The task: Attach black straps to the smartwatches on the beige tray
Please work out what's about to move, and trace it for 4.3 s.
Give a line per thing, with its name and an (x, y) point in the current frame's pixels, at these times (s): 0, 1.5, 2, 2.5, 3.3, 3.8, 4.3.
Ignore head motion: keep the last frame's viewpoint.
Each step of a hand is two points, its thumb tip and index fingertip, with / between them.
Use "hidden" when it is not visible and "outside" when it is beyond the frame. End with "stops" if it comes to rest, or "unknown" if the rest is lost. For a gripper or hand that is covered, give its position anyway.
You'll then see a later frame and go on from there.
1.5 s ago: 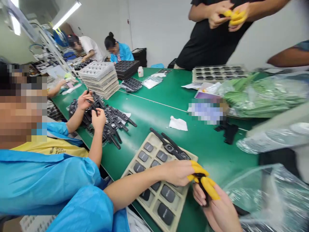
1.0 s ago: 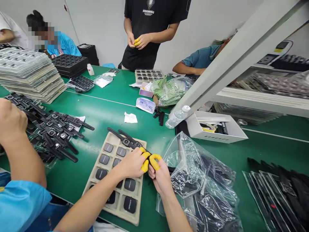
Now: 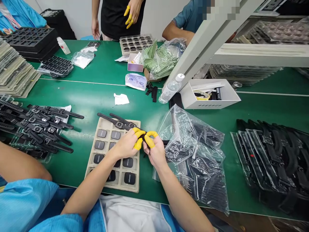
black smartwatch: (142, 136) (141, 137) (142, 137) (136, 134) (132, 126) stops
black watch strap: (147, 147) (143, 150) (147, 141) (147, 140) hidden hidden hidden
black watch strap: hidden hidden hidden hidden (158, 143) (162, 139) (145, 146)
left hand: (140, 140)/(146, 135) (133, 139)/(145, 132) (138, 141)/(145, 134) (128, 138)/(138, 127) (98, 120)/(97, 118) (131, 140)/(130, 141) (130, 138)/(133, 135)
right hand: (145, 135)/(147, 136) (141, 140)/(143, 142) (142, 137)/(145, 141) (142, 143)/(140, 143) (158, 143)/(157, 142) (162, 132)/(155, 133) (143, 140)/(141, 141)

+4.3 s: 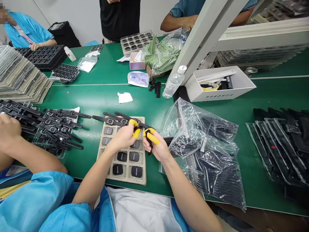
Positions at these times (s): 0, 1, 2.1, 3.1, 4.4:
black smartwatch: (137, 130) (142, 134) (142, 135) (137, 127) (136, 132)
black watch strap: (149, 140) (150, 143) (145, 145) (147, 130) (148, 137)
left hand: (135, 134)/(138, 130) (140, 137)/(146, 132) (137, 137)/(149, 130) (133, 133)/(139, 124) (120, 132)/(120, 133)
right hand: (147, 133)/(145, 136) (142, 134)/(146, 139) (142, 137)/(144, 140) (144, 138)/(144, 136) (165, 138)/(167, 141)

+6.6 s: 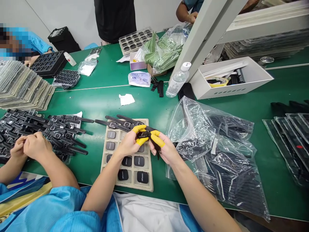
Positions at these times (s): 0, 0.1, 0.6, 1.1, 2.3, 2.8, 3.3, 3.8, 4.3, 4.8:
black smartwatch: (144, 133) (143, 134) (141, 130) (147, 135) (126, 136) stops
black smartwatch: hidden hidden hidden hidden hidden (111, 135) (112, 135) (111, 135) (111, 134) (141, 128)
black watch strap: (155, 144) (156, 145) (153, 143) (155, 145) (136, 140) hidden hidden hidden hidden hidden
black watch strap: hidden hidden hidden hidden hidden hidden hidden hidden (170, 129) (156, 143)
bunch of black straps: hidden hidden hidden hidden (172, 148) (173, 147) (174, 146) (169, 140) (174, 144) (174, 144)
clear plastic bag of straps: (217, 153) (217, 153) (217, 153) (217, 153) (217, 153) (217, 153) (213, 149) (211, 150) (216, 139) (216, 139)
left hand: (146, 138)/(148, 129) (147, 137)/(146, 133) (142, 131)/(143, 123) (142, 138)/(152, 130) (108, 134)/(115, 134) (108, 138)/(111, 136) (109, 139)/(110, 138) (107, 139)/(109, 138) (115, 134)/(113, 132) (142, 131)/(144, 125)
right hand: (150, 135)/(150, 138) (150, 135)/(149, 141) (149, 136)/(150, 139) (149, 136)/(152, 139) (141, 141)/(140, 142) (164, 142)/(163, 134) (178, 144)/(177, 147) (175, 156)/(170, 156) (168, 128)/(171, 129) (154, 131)/(151, 137)

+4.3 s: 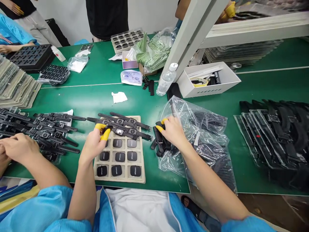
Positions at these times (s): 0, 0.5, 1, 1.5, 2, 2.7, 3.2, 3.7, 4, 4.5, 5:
black smartwatch: (104, 131) (134, 124) (138, 132) (139, 133) (138, 133) (136, 132) (108, 122) (140, 133) (140, 129) (139, 132) (140, 134)
black watch strap: (160, 126) (147, 137) (147, 142) (150, 143) (146, 142) (146, 143) (130, 133) (148, 143) (150, 140) (147, 142) (147, 140)
left hand: (108, 131)/(106, 129) (134, 127)/(137, 121) (134, 135)/(144, 127) (139, 138)/(143, 130) (136, 138)/(142, 133) (136, 137)/(141, 128) (114, 116)/(111, 117) (135, 136)/(145, 129) (133, 136)/(143, 126) (135, 136)/(144, 127) (138, 139)/(144, 132)
right hand: (158, 125)/(161, 125) (145, 126)/(143, 132) (140, 132)/(142, 138) (142, 132)/(146, 140) (141, 133)/(143, 141) (141, 131)/(141, 138) (140, 134)/(142, 141) (140, 134)/(142, 140) (143, 131)/(144, 137) (141, 132)/(142, 136) (140, 131)/(143, 136)

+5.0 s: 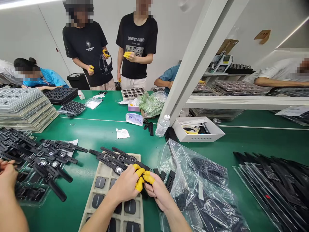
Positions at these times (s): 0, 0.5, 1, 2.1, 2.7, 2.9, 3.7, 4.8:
black smartwatch: (141, 175) (135, 174) (106, 167) stops
black smartwatch: hidden hidden (131, 186) (131, 182) (139, 169) stops
black watch strap: hidden hidden hidden (167, 167) (151, 185) (149, 188) (153, 187) (149, 185)
left hand: (139, 181)/(146, 173) (125, 169)/(132, 161) (94, 167)/(99, 170) (129, 190)/(131, 190) (134, 171)/(144, 164) (131, 174)/(144, 166) (138, 175)/(143, 169) (134, 173)/(144, 166)
right hand: (142, 172)/(144, 179) (142, 177)/(141, 182) (162, 173)/(163, 169) (160, 163)/(166, 164) (144, 170)/(141, 172) (140, 173)/(139, 178) (143, 171)/(145, 175) (140, 176)/(141, 178)

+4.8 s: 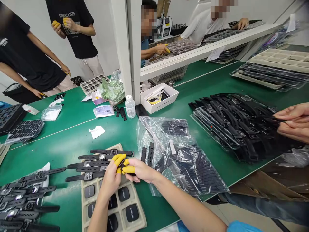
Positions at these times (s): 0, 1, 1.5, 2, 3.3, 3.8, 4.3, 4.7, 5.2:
black smartwatch: (122, 164) (122, 163) (111, 172) (121, 180) (121, 183) stops
black smartwatch: hidden hidden hidden hidden (111, 163) (119, 166) (121, 166) (119, 167) (92, 166)
black watch strap: (131, 173) (132, 173) (124, 169) (132, 178) hidden hidden hidden hidden hidden
black watch strap: hidden hidden hidden hidden (126, 170) (130, 174) (129, 171) (129, 175) (116, 166)
left hand: (118, 168)/(125, 156) (123, 169)/(125, 157) (99, 172)/(105, 168) (107, 180)/(112, 179) (111, 170)/(112, 162) (116, 172)/(123, 160) (120, 170)/(124, 157) (120, 170)/(122, 158) (90, 160)/(91, 159)
right hand: (120, 170)/(123, 170) (122, 162)/(125, 165) (129, 165)/(134, 172) (140, 177)/(139, 180) (119, 162)/(121, 165) (120, 168)/(125, 173) (121, 165)/(129, 170) (120, 166)/(125, 171) (122, 168)/(128, 173)

